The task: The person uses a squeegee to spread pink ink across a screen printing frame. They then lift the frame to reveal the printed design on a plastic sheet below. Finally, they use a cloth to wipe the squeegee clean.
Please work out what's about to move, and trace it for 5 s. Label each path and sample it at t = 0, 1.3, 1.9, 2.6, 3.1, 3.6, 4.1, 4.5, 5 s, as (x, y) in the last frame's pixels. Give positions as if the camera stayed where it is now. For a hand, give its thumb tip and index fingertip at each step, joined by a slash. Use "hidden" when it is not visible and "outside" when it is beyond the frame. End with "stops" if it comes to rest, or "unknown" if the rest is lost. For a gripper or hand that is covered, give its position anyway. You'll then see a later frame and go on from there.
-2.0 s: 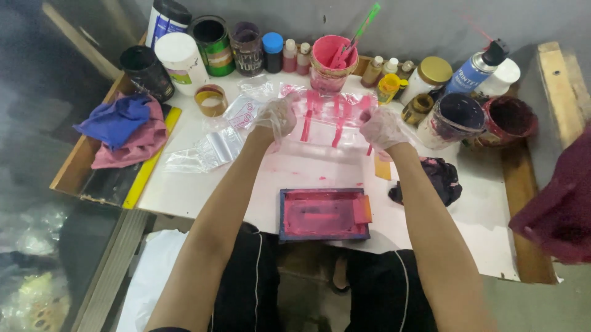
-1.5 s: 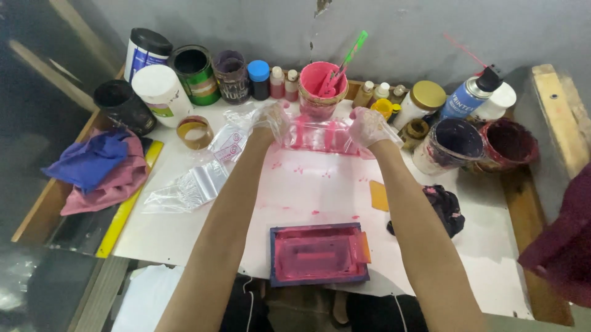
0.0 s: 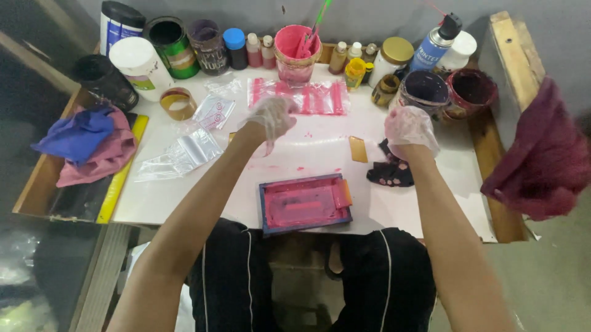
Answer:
black cloth with pink spots: (392, 168) (357, 146) (328, 129) (338, 130) (335, 141) (338, 152) (335, 140) stops
blue screen printing frame with pink ink: (305, 203) (313, 215) (308, 211) stops
left hand: (295, 120)/(298, 114) (313, 181)/(317, 173) (343, 161)/(341, 129) (338, 129)/(337, 122) (330, 123)/(328, 133) (345, 134)/(345, 134) (328, 121)/(330, 119) (335, 119)/(332, 120) (342, 121)/(338, 122)
right hand: (384, 124)/(387, 124) (363, 120)/(354, 132) (317, 132)/(315, 134) (337, 119)/(334, 117) (340, 123)/(332, 128) (350, 126)/(345, 142) (321, 129)/(328, 126) (344, 120)/(335, 129) (331, 125)/(336, 121)

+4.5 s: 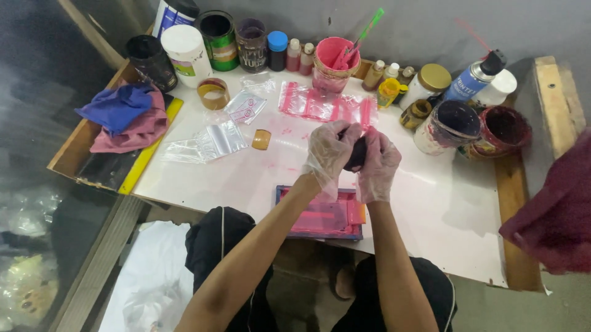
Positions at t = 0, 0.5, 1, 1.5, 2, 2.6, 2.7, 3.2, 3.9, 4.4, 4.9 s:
black cloth with pink spots: (356, 150) (361, 147) (358, 131) (305, 131) (308, 150) (350, 178) (340, 173) (312, 161) (361, 169) (272, 163) (354, 180)
left hand: (360, 126)/(356, 127) (367, 129)/(363, 130) (318, 93)/(336, 93) (247, 66)/(290, 70) (256, 70)/(295, 80) (244, 68)/(287, 78) (238, 67)/(282, 76) (285, 87)/(298, 102) (331, 188)/(327, 194) (333, 209)/(333, 213) (335, 198)/(337, 201)
right hand: (370, 129)/(359, 136) (356, 132)/(361, 128) (370, 127)/(383, 117) (302, 134)/(310, 131) (307, 150)/(303, 145) (354, 184)/(345, 179) (341, 180)/(331, 174) (312, 167)/(306, 163) (362, 168)/(363, 158) (289, 160)/(290, 156) (356, 194)/(349, 179)

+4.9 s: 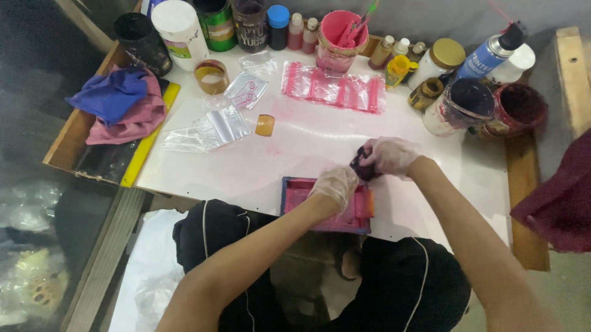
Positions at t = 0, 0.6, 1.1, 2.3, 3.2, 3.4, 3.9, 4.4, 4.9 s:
black cloth with pink spots: (364, 165) (314, 142) (294, 150) hidden (339, 153) (324, 152) (364, 111) (358, 122) (347, 115)
left hand: (346, 184)/(348, 188) (353, 181)/(354, 182) (352, 181)/(354, 177) (306, 107)/(299, 107) (322, 111)/(320, 107) (328, 112)/(324, 109) (371, 110)/(367, 95) (370, 98)/(365, 106) (336, 84)/(337, 95)
right hand: (366, 180)/(359, 164) (311, 149)/(312, 130) (288, 157)/(291, 144) (296, 103)/(303, 105) (340, 164)/(340, 150) (322, 154)/(323, 149) (357, 112)/(352, 114) (359, 104)/(353, 99) (355, 98)/(354, 93)

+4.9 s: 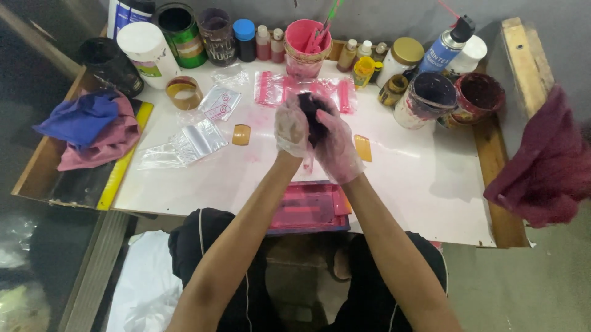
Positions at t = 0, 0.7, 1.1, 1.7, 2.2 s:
black cloth with pink spots: (312, 118) (340, 127) (327, 113) (323, 118) (345, 116)
left hand: (300, 90)/(304, 100) (341, 108)/(326, 121) (324, 101)/(320, 90) (317, 95)/(313, 100) (356, 120)/(348, 92)
right hand: (312, 101)/(311, 96) (382, 97)/(343, 83) (350, 89)/(327, 82) (329, 103)/(320, 89) (343, 101)/(332, 106)

